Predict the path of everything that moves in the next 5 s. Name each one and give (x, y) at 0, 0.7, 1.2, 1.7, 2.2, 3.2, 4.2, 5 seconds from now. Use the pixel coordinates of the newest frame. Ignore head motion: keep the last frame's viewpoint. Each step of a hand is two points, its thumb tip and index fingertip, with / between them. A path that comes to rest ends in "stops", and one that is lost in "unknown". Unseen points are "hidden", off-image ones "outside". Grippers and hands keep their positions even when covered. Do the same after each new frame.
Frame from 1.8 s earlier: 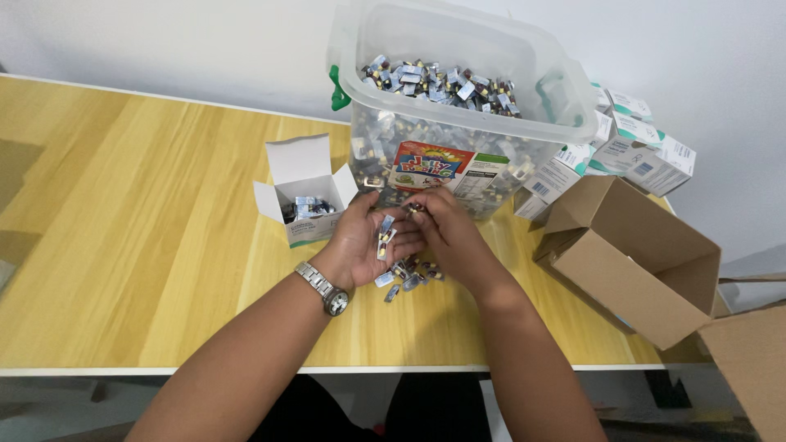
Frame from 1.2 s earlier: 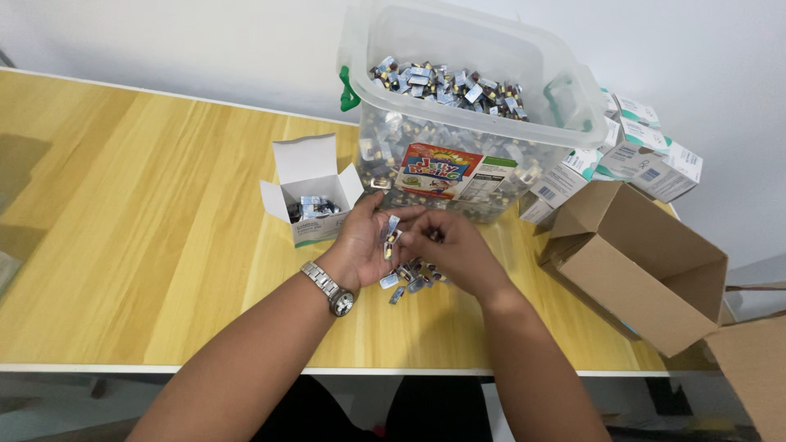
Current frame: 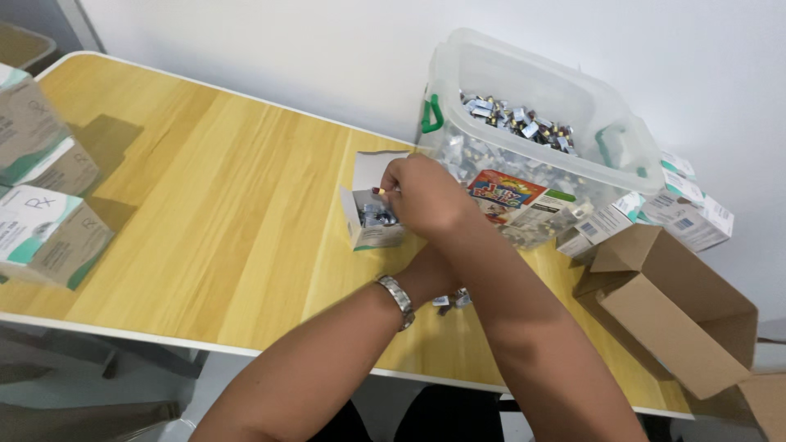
left hand: (493, 257)/(487, 250) (476, 249)/(481, 236) (466, 219)/(468, 224) (449, 206)/(468, 223) (450, 205)/(466, 225) (450, 203)/(465, 225) (448, 201)/(482, 224) (489, 209)/(477, 229)
right hand: (384, 194)/(387, 187) (386, 202)/(403, 186) (488, 281)/(480, 261) (482, 284)/(479, 274) (484, 294)/(471, 263) (480, 300)/(479, 284) (496, 284)/(493, 280) (509, 237)/(512, 234)

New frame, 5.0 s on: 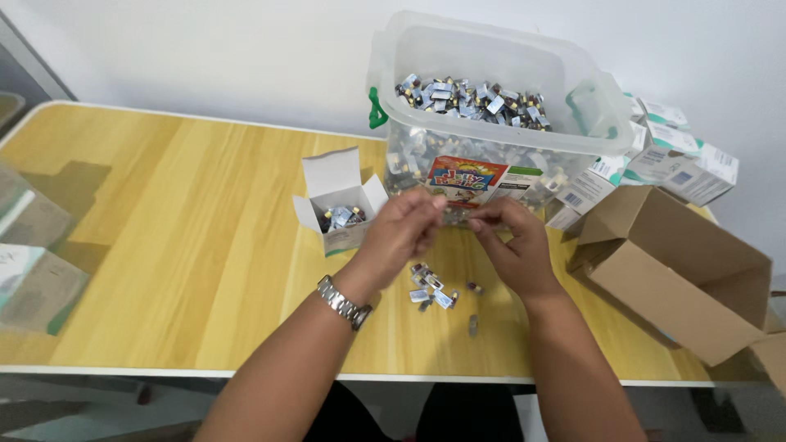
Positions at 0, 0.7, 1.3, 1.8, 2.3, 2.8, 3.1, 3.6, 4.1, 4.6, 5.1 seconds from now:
small bunch of capsule blisters: (430, 287) (430, 287) (430, 287) (451, 297) (435, 266) (424, 256) (414, 243) (416, 246) (419, 249) (421, 252) hidden
left hand: (440, 201)/(432, 222) (395, 186)/(380, 192) (469, 273)/(481, 230) (468, 315)/(474, 298) (459, 257)/(457, 255) (443, 239)/(444, 241) (433, 232)/(429, 230) (436, 242)/(435, 244) (428, 231)/(428, 236) (442, 222)/(451, 235) (380, 169)/(380, 166)
right hand: (473, 224)/(476, 220) (461, 239)/(460, 236) (467, 247)/(466, 241) (471, 248)/(470, 245) (468, 257)/(467, 253) (467, 257)/(467, 256) (468, 286)/(460, 272) (455, 281)/(454, 274) (448, 277)/(446, 263) (449, 262)/(453, 245) (471, 239)/(473, 236)

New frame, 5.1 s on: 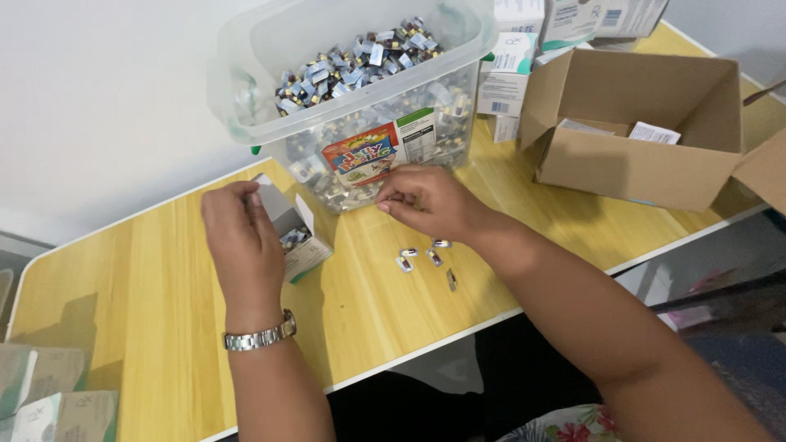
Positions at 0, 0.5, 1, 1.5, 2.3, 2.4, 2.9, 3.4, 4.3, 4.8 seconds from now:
single capsule blister: hidden hidden hidden hidden (403, 271) (403, 271) (403, 271) (403, 271) (389, 256) (390, 253)
left hand: (254, 196)/(254, 192) (329, 200)/(314, 189) (464, 310)/(434, 223) (425, 246)/(427, 233) (389, 248)/(391, 235) (382, 246)/(383, 233) (312, 217)/(307, 214) (335, 223)/(319, 203) (284, 210)/(265, 194) (383, 265)/(381, 234)
right hand: (383, 207)/(385, 202) (391, 198)/(390, 197) (399, 194)/(389, 191) (396, 204)/(389, 200) (421, 268)/(404, 246) (421, 265)/(406, 248) (407, 240)/(397, 226) (381, 223)/(376, 195) (402, 272)/(386, 251) (408, 259)/(400, 245)

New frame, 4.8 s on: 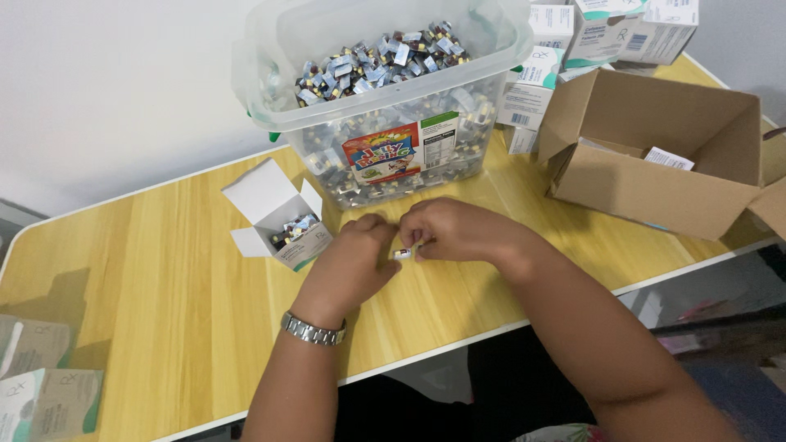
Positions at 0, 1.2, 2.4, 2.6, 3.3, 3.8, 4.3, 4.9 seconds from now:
single capsule blister: (403, 253) (408, 222) hidden hidden hidden hidden hidden hidden
left hand: (397, 264)/(398, 233) (278, 220)/(269, 208) (283, 213)/(278, 190) (382, 219)/(377, 199) (368, 225)/(380, 212) (280, 219)/(281, 199) (347, 212)/(345, 206) (360, 216)/(357, 212)
right hand: (421, 260)/(414, 246) (410, 229)/(411, 223) (392, 222)/(389, 218) (394, 222)/(390, 219) (404, 220)/(400, 216) (401, 218)/(398, 215) (372, 146)/(365, 148) (404, 95)/(401, 69)

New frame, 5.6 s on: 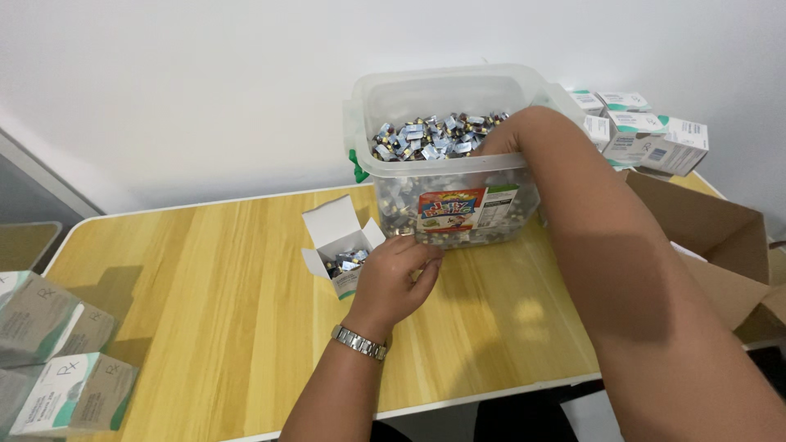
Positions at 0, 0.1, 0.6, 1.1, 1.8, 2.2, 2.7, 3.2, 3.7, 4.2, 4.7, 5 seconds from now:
handful of capsule blisters: hidden hidden (502, 124) (488, 264) (454, 301) (465, 321) stops
left hand: (437, 262)/(437, 259) (437, 262)/(437, 258) (437, 263)/(436, 261) (432, 265)/(436, 261) (432, 311)/(418, 295) (430, 303)/(421, 294) (388, 248)/(383, 243) (369, 245)/(367, 227) (457, 292)/(459, 267) (438, 286)/(433, 281) (351, 257)/(353, 244) (416, 260)/(408, 244)
right hand: (473, 185)/(465, 177) (471, 184)/(461, 176) (480, 106)/(479, 110) (472, 258)/(461, 255) (443, 316)/(432, 291) (438, 302)/(435, 292) (442, 298)/(435, 292) (443, 294)/(437, 287) (451, 275)/(445, 265) (458, 277)/(441, 270) stops

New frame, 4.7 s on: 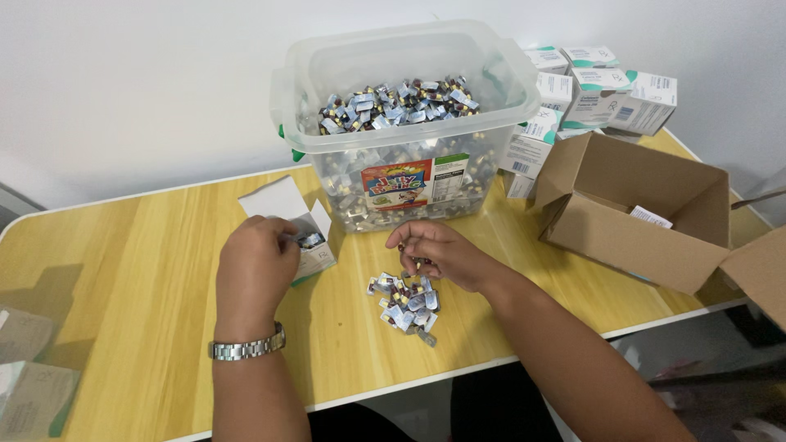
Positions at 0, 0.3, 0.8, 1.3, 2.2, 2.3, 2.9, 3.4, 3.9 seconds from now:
left hand: (289, 241)/(291, 226) (356, 240)/(346, 222) (403, 272)/(390, 249) (397, 261)/(393, 252) (311, 227)/(296, 223) (344, 225)/(331, 225) (412, 287)/(420, 259) (346, 226)/(336, 227) (302, 227)/(297, 224)
right hand: (409, 250)/(394, 248) (408, 248)/(397, 251) (415, 247)/(402, 251) (412, 249)/(399, 256) (417, 229)/(401, 232) (417, 237)/(397, 236) (402, 272)/(381, 244) (403, 257)/(386, 245) (428, 251)/(403, 233)

